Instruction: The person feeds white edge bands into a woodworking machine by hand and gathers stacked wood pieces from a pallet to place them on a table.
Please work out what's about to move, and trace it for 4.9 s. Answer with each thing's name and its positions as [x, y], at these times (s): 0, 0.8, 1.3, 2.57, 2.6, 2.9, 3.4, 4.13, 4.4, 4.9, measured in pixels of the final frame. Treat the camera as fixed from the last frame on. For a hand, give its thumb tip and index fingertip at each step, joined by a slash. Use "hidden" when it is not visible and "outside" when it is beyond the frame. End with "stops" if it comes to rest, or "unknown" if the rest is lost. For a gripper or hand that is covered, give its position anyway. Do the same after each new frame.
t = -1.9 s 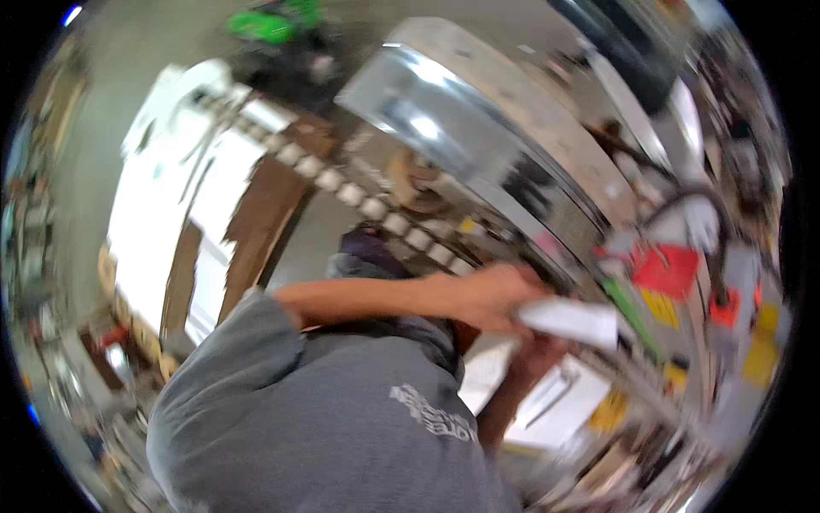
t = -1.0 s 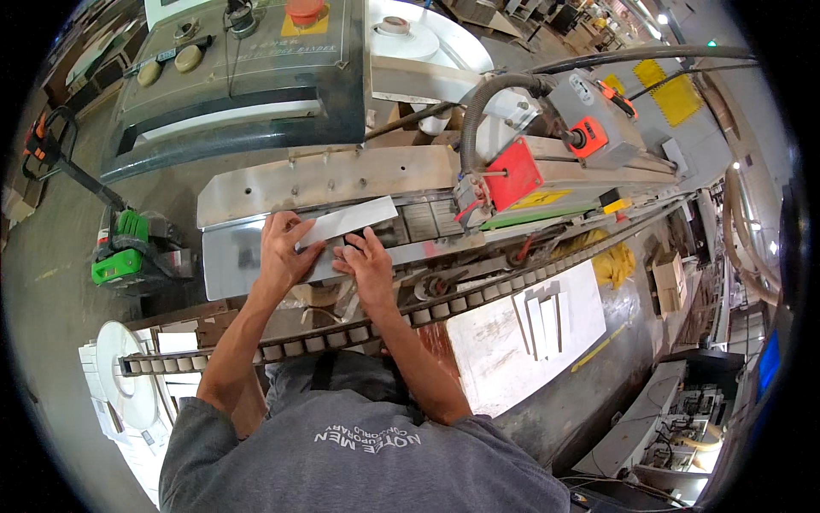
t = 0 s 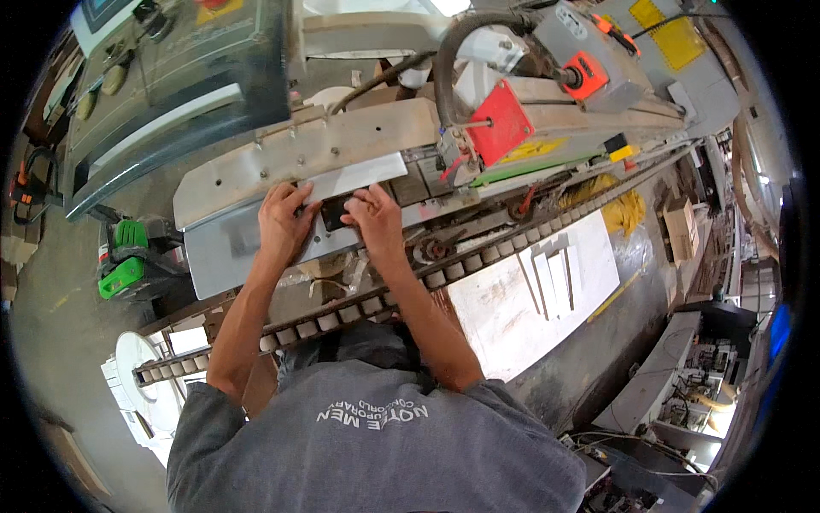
narrow white wood strip: [574, 274] [574, 274] [565, 282] [334, 185] [335, 185] [337, 185] [359, 177] hidden hidden hidden
left hand: [316, 205]/[310, 188] [405, 168]/[407, 151] [390, 207]/[390, 195] [297, 219]/[293, 199] [296, 218]/[293, 199] [296, 214]/[294, 198] [312, 204]/[309, 190] [406, 167]/[409, 155] [396, 188]/[399, 175] [442, 259]/[441, 225]
right hand: [352, 201]/[356, 203] [544, 262]/[552, 251] [564, 282]/[575, 275] [332, 213]/[355, 190] [332, 212]/[355, 189] [332, 211]/[347, 194] [347, 201]/[353, 197] [506, 247]/[513, 231] [559, 266]/[572, 260] [587, 265]/[591, 256]

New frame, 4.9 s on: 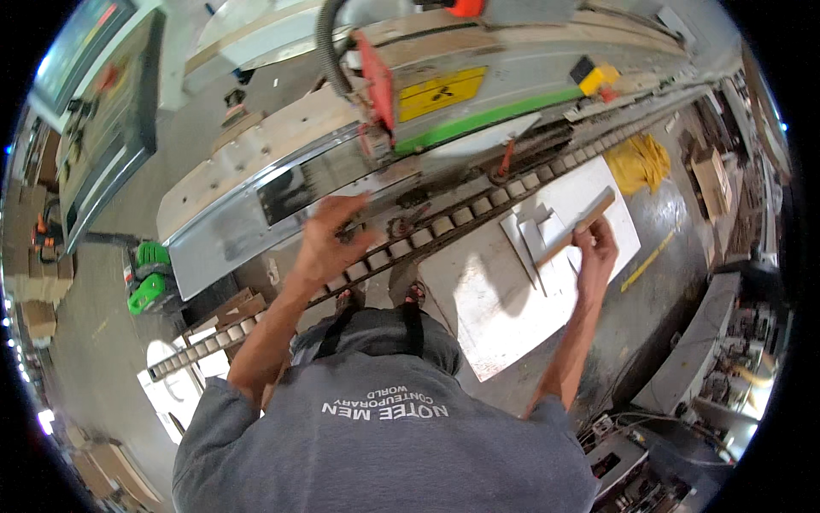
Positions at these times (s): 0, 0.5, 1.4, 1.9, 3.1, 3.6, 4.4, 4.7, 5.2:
narrow white wood strip: [574, 228] [294, 193] [278, 180] [292, 172] hidden hidden hidden hidden hidden
narrow white wood strip: hidden [558, 244] [558, 244] [558, 244] [568, 245] [560, 262] [259, 188] stops
left hand: [376, 234]/[369, 198] [274, 234]/[272, 210] [247, 214]/[237, 198] [258, 205]/[249, 189] [329, 177]/[329, 164] [373, 249]/[369, 211] [255, 214]/[246, 193] [249, 211]/[241, 195] [248, 210]/[241, 197]
right hand: [576, 224]/[583, 213] [301, 230]/[303, 208] [266, 211]/[291, 185] [277, 199]/[299, 179] [544, 252]/[560, 242] [558, 244]/[556, 253] [274, 209]/[298, 186] [271, 206]/[296, 180] [269, 204]/[279, 192]

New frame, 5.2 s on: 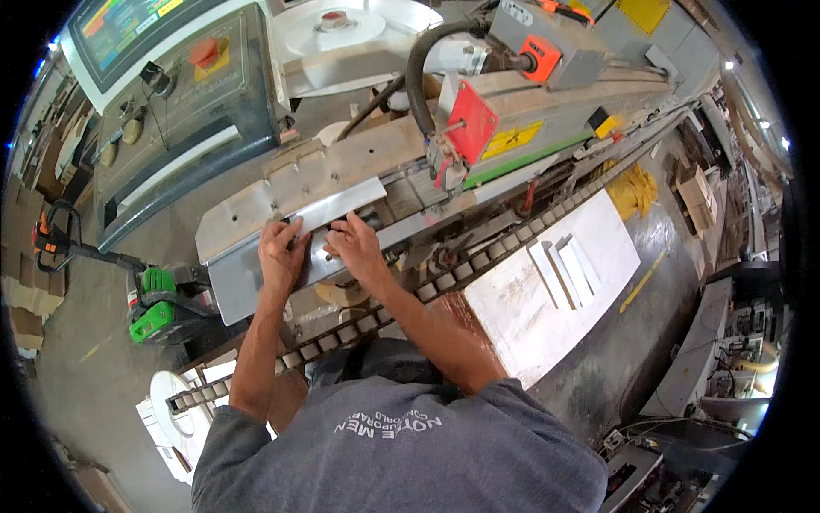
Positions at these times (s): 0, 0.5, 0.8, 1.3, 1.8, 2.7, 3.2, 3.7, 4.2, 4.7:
narrow white wood strip: [337, 206] [378, 186] [411, 175] hidden hidden hidden hidden hidden hidden hidden
narrow white wood strip: [586, 263] [586, 263] [586, 263] [586, 263] [579, 263] [350, 222] [332, 209] [332, 208] [365, 190] [413, 174]
left hand: [304, 235]/[299, 221] [339, 218]/[335, 204] [383, 197]/[380, 186] [406, 188]/[404, 175] [381, 217]/[377, 206] [322, 256]/[317, 227] [299, 238]/[292, 222] [300, 239]/[294, 224] [328, 223]/[324, 207] [395, 192]/[391, 183]
right hand: [333, 229]/[337, 220] [366, 210]/[372, 213] [412, 197]/[412, 190] [573, 264]/[580, 253] [565, 278]/[574, 270] [360, 247]/[354, 234] [329, 233]/[334, 221] [328, 232]/[340, 215] [359, 213]/[363, 209] [435, 230]/[433, 205]

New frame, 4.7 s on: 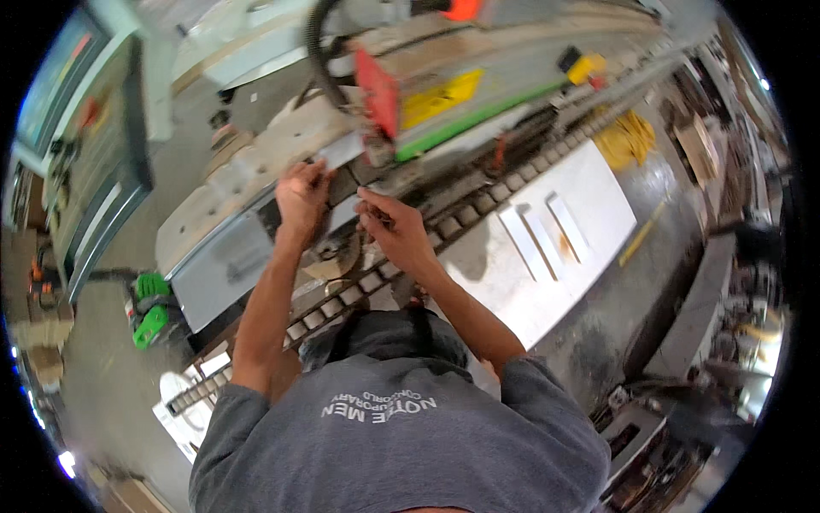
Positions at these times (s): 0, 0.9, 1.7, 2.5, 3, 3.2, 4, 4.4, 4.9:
narrow white wood strip: [569, 227] [556, 226] [265, 206] [261, 205] [267, 200] [277, 191] hidden hidden hidden
left hand: [328, 173]/[323, 164] [380, 253]/[373, 219] [257, 236]/[241, 216] [246, 237]/[236, 226] [248, 233]/[238, 220] [257, 225]/[248, 213] [339, 155]/[336, 146] [331, 185]/[328, 173] [332, 208]/[331, 195]
right hand: [371, 212]/[366, 183] [550, 230]/[551, 217] [269, 229]/[289, 201] [263, 232]/[278, 208] [264, 231]/[274, 221] [275, 220]/[287, 212] [445, 220]/[447, 197] [528, 245]/[540, 229] [522, 253]/[537, 232]

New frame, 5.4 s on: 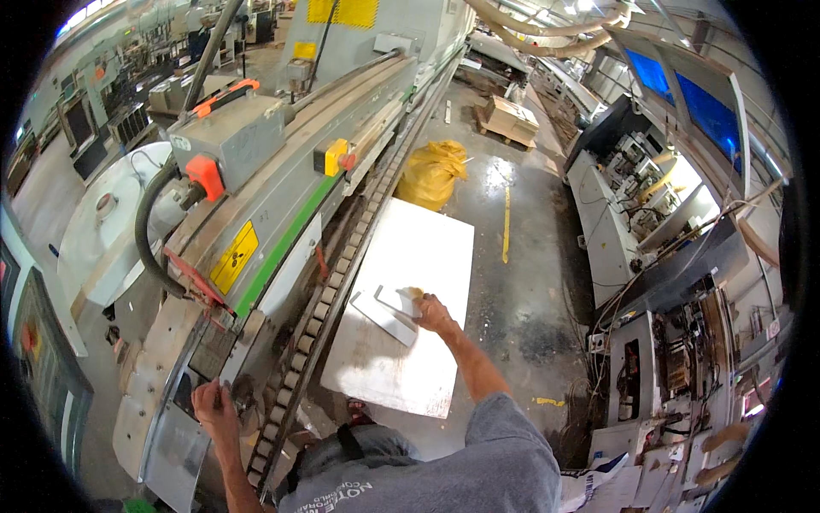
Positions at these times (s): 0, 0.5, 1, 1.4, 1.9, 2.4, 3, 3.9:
narrow white wood strip: [401, 304] [278, 361] [182, 391] [178, 387] [190, 359] [206, 326] hidden hidden
narrow white wood strip: [383, 319] [383, 319] [383, 319] [383, 319] [383, 319] [383, 319] [360, 330] [179, 390]
left hand: [224, 391]/[216, 382] [294, 413]/[274, 379] [188, 420]/[170, 406] [177, 422]/[164, 413] [187, 394]/[176, 386] [215, 335]/[208, 331] [269, 403]/[249, 380] [182, 425]/[166, 414]
right hand: [412, 322]/[413, 300] [290, 385]/[286, 373] [202, 422]/[198, 393] [191, 420]/[189, 383] [196, 383]/[202, 355] [288, 347]/[279, 328] [360, 342]/[358, 329] [194, 420]/[197, 391]

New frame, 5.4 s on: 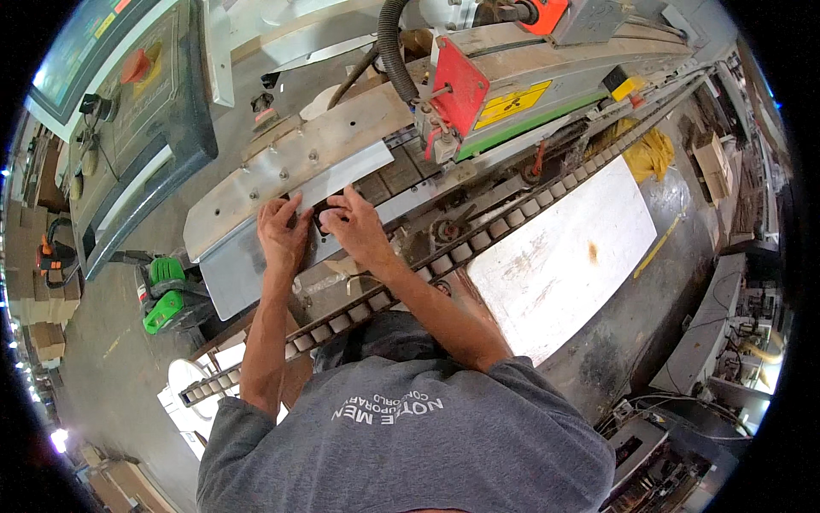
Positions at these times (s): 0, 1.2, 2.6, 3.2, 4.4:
left hand: [308, 212]/[299, 196] [368, 321]/[365, 307] [357, 472]/[359, 469] [355, 450]/[359, 454] [349, 450]/[361, 454]
right hand: [326, 213]/[336, 196] [304, 387]/[331, 177] [354, 447]/[345, 426] [331, 427]/[313, 416] [335, 431]/[317, 414]

